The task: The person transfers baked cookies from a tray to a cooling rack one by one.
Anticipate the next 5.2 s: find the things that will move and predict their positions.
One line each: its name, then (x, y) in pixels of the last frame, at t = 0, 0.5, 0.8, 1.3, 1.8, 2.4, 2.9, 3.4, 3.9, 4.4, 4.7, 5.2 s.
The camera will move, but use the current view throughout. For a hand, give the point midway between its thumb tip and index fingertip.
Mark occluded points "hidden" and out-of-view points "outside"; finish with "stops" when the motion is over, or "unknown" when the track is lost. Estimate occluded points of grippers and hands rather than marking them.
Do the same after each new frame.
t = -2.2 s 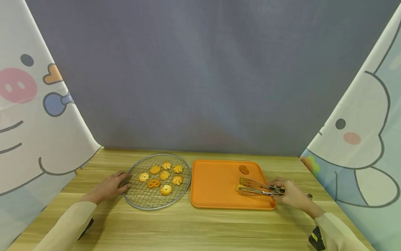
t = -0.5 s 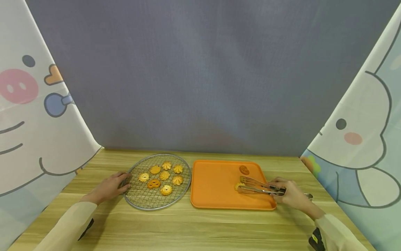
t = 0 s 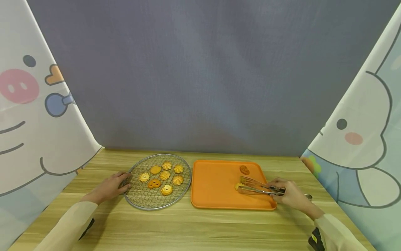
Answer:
metal tongs: (272, 190) (271, 190) (271, 190) (270, 189) (269, 187) (254, 182) (238, 179) (223, 179) (207, 180) (191, 182) (183, 183) (179, 185)
yellow flower-shaped cookie: (240, 187) (239, 186) (239, 186) (239, 185) (238, 183) (225, 181) (210, 181) (194, 183) (178, 186) (161, 190) (153, 193) (150, 195)
right hand: (271, 195) (270, 194) (270, 194) (268, 194) (267, 191) (253, 186) (237, 184) (220, 184) (202, 184) (186, 187) (177, 188) (173, 189)

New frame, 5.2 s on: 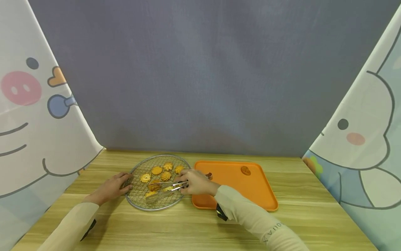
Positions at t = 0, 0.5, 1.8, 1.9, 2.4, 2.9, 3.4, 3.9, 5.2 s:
metal tongs: (180, 185) (180, 186) (199, 177) (202, 177) (219, 174) (236, 174) (249, 173) (260, 171) (272, 176)
right hand: (174, 189) (174, 191) (193, 183) (196, 182) (214, 180) (232, 180) (246, 177) (258, 173) (272, 179)

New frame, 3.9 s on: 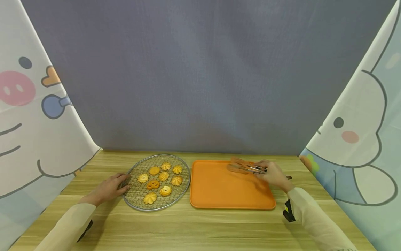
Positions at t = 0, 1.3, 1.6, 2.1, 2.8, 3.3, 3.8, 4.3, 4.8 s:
metal tongs: (258, 170) (270, 175) (269, 175) (266, 174) stops
right hand: (256, 172) (269, 177) (269, 177) (266, 176) stops

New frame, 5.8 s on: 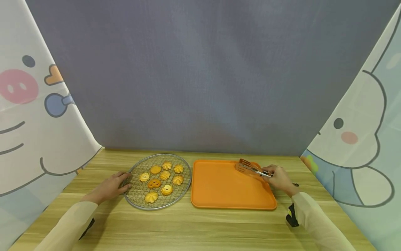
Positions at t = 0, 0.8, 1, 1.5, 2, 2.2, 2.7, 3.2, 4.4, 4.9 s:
metal tongs: (264, 174) (264, 174) (264, 174) (263, 174) (262, 171) (259, 170) (247, 167) (230, 165) (193, 164) (184, 162)
brown pretzel-shaped cookie: (241, 167) (241, 167) (241, 167) (241, 166) (240, 163) (236, 162) (225, 162) (208, 161) (172, 162) (163, 159)
right hand: (264, 176) (264, 177) (264, 176) (264, 176) (261, 173) (259, 173) (246, 170) (227, 168) (190, 166) (180, 165)

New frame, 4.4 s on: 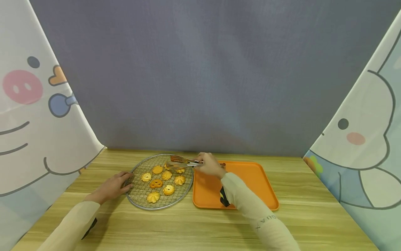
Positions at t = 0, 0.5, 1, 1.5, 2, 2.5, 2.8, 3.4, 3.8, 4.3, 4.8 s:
metal tongs: (195, 164) (185, 162) (181, 162) (179, 162) (178, 163) (178, 162) (179, 161) (182, 162) (188, 165) (201, 167) (220, 167)
brown pretzel-shaped cookie: (174, 162) (165, 159) (162, 158) (163, 158) (163, 158) (160, 161) stops
right hand: (191, 166) (181, 165) (176, 165) (175, 164) (173, 165) (173, 164) (173, 163) (177, 165) (183, 167) (196, 169) (216, 169)

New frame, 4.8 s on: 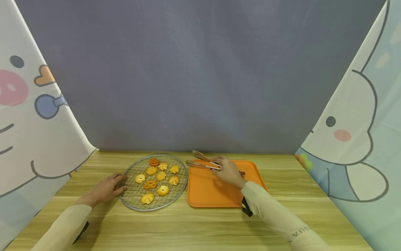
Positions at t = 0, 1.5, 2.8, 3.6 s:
metal tongs: (215, 166) (267, 167) (280, 175) hidden
right hand: (210, 168) (267, 167) (281, 178) unknown

